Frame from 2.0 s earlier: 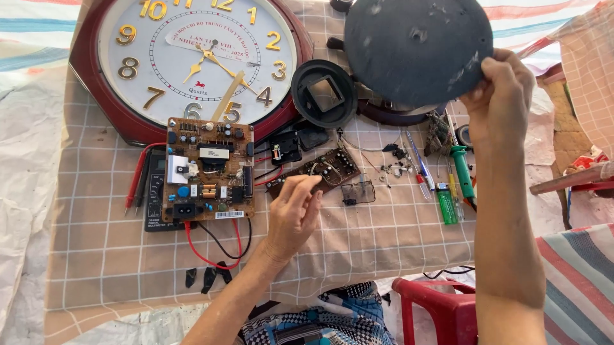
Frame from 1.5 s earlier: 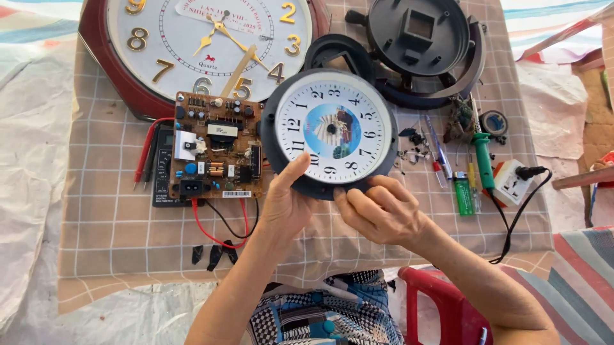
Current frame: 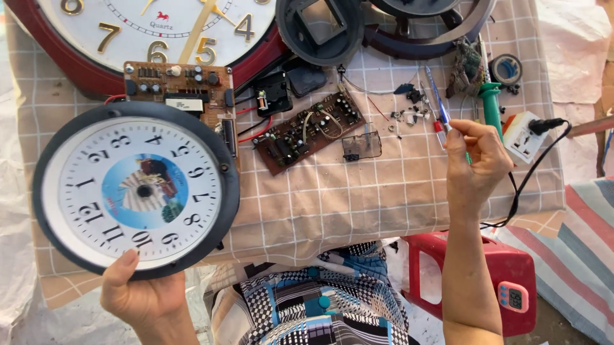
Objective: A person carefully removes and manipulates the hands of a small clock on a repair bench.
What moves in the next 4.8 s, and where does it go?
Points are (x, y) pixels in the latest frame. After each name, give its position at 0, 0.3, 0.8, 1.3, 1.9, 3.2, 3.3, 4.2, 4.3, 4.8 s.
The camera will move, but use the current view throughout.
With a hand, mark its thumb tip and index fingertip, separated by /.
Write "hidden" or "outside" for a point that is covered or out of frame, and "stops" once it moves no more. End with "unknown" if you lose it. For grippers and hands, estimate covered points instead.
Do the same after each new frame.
small clock dial with sailing ship picture: (142, 192) (140, 193) (149, 193) (156, 200) (274, 168) (93, 210) (103, 209) (177, 202) (232, 200) (311, 199)
short black hour hand: (342, 75) (342, 75) (342, 75) (338, 82) hidden (393, 174) (387, 175) (420, 153) (424, 150) (442, 138)
left hand: (132, 255)/(91, 199) (122, 255)/(89, 199) (129, 257)/(98, 199) (135, 262)/(105, 207) (254, 218)/(243, 176) (80, 279)/(34, 224) (87, 276)/(42, 216) (154, 265)/(130, 214) (203, 253)/(197, 215) (289, 233)/(279, 200)
right hand: (455, 128)/(454, 125) (456, 115)/(455, 113) (389, 69)/(389, 68) (337, 65)/(349, 63) (351, 70)/(341, 60) (388, 166)/(387, 140) (381, 165)/(374, 145) (433, 75)/(434, 63) (462, 82)/(469, 74) (440, 140)/(439, 139)

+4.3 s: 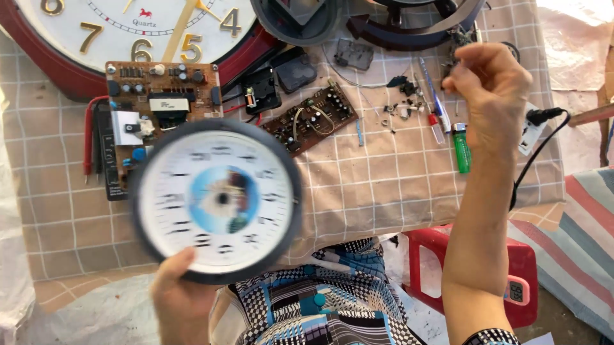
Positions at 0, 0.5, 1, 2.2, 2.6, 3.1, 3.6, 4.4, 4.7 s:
small clock dial with sailing ship picture: (221, 199) (300, 196) (344, 203) (439, 192) (443, 193) (446, 190) (426, 169) (478, 169) (465, 163)
narrow dark brown circuit board: (309, 120) (309, 120) (309, 120) (306, 123) (306, 124) (196, 73) (157, 84) (153, 101) (153, 101)
short black hour hand: (413, 144) (432, 130) hidden hidden hidden hidden hidden hidden hidden
left hand: (190, 254)/(186, 215) (277, 232)/(268, 197) (313, 243)/(314, 208) (303, 161)/(283, 119) (305, 155)/(284, 122) (213, 116)/(153, 106) (212, 125)/(185, 111) (330, 210)/(321, 157) (285, 181)/(291, 166)
right hand: (453, 72)/(458, 63) (432, 132)/(431, 131) (415, 180)/(387, 176) (506, 214)/(497, 200) (509, 214)/(501, 197) (510, 212)/(502, 188) (496, 186)/(487, 164) (545, 196)/(543, 171) (530, 187)/(536, 164)

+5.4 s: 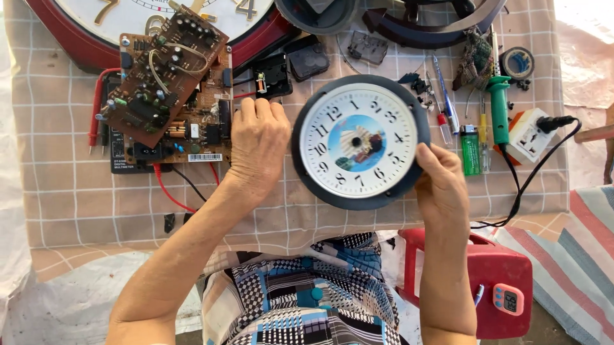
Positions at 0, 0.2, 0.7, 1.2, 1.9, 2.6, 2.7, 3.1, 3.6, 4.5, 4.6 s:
small clock dial with sailing ship picture: (358, 142) (336, 139) (323, 134) stops
short black hour hand: hidden hidden hidden (397, 143) (354, 149) (344, 163) (344, 163) (344, 193) (345, 193) (345, 171) (345, 173)
long black minute hand: (271, 112) (273, 110) (270, 120) (295, 130) (336, 157) (340, 169) (340, 169) (343, 199) (331, 196) (341, 179) (339, 178)
small thin blue strip: (385, 120) (390, 119) (401, 117) (394, 107) stops
left hand: (265, 119)/(270, 119) (254, 121)/(256, 123) (260, 133)/(262, 133) (290, 142)/(290, 144) (336, 169)/(334, 159) (341, 177)/(339, 154) (341, 178)/(340, 157) (340, 183)/(345, 182) (331, 181)/(331, 193) (329, 160)/(329, 174) (333, 163)/(331, 175)
right hand: (416, 146)/(407, 143) (392, 134)/(381, 138) (402, 142)/(404, 126) (401, 136)/(401, 128) (354, 150)/(357, 143) (344, 160)/(346, 154) (343, 162)/(346, 156) (345, 181)/(347, 177) (328, 207)/(341, 187) (354, 177)/(363, 159) (343, 178)/(355, 162)

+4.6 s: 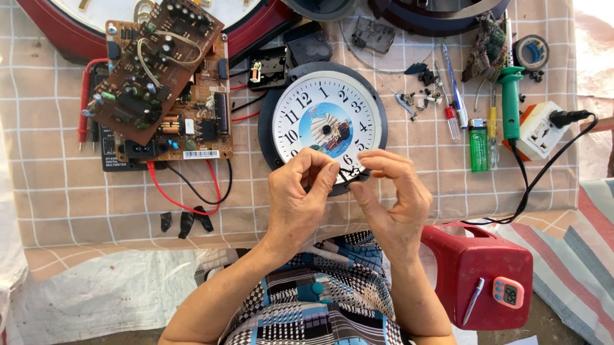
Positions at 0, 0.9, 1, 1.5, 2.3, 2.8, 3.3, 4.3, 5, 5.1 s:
short black hour hand: (351, 172) (315, 148) (313, 146) (296, 138) (336, 139) (340, 142) (343, 143) (334, 132) stops
long black minute hand: (345, 179) (316, 161) (313, 161) (301, 155) (331, 155) (329, 156) (328, 155) stops
small thin blue strip: (404, 103) (407, 102) (402, 118) hidden hidden hidden (431, 112) stops
left hand: (338, 162)/(336, 175) (299, 138)/(300, 150) (293, 139)/(297, 150) (279, 133)/(281, 145) (334, 121)/(327, 131) (337, 125)/(325, 129) (335, 126)/(324, 128) (310, 125)/(323, 127) (316, 134)/(328, 136) (312, 136)/(323, 135)
right hand: (349, 179)/(362, 162) (414, 111)/(420, 108) (416, 108)/(418, 110) (443, 97)/(447, 103) (443, 97)/(442, 101) (442, 97)/(442, 102) (353, 149)/(351, 140) (342, 155)/(334, 142) stops

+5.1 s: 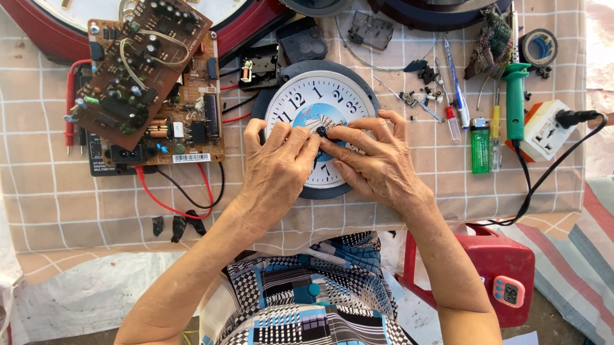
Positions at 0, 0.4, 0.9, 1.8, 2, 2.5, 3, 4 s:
long black minute hand: (318, 156) (316, 156) (316, 159) hidden hidden (318, 136) (317, 151) (317, 151)
left hand: (304, 139)/(315, 139) (304, 140)/(314, 140) (301, 140)/(316, 138) (308, 141)/(312, 140) (307, 143)/(312, 140) (305, 147)/(311, 139) (275, 136)/(286, 118) (230, 177)/(230, 163)
right hand: (334, 158)/(322, 145) (333, 158)/(321, 144) (333, 158)/(321, 143) (324, 155)/(324, 135) (326, 149)/(324, 134) (328, 147)/(323, 136) (376, 134)/(374, 127) (411, 97)/(413, 87)

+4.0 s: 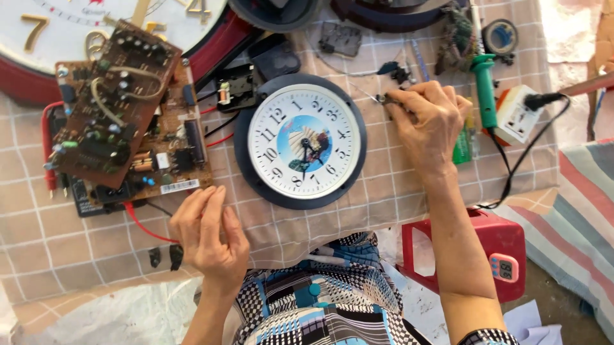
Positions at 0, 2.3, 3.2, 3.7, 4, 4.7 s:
left hand: (223, 204)/(221, 190) (241, 200)/(240, 186) stops

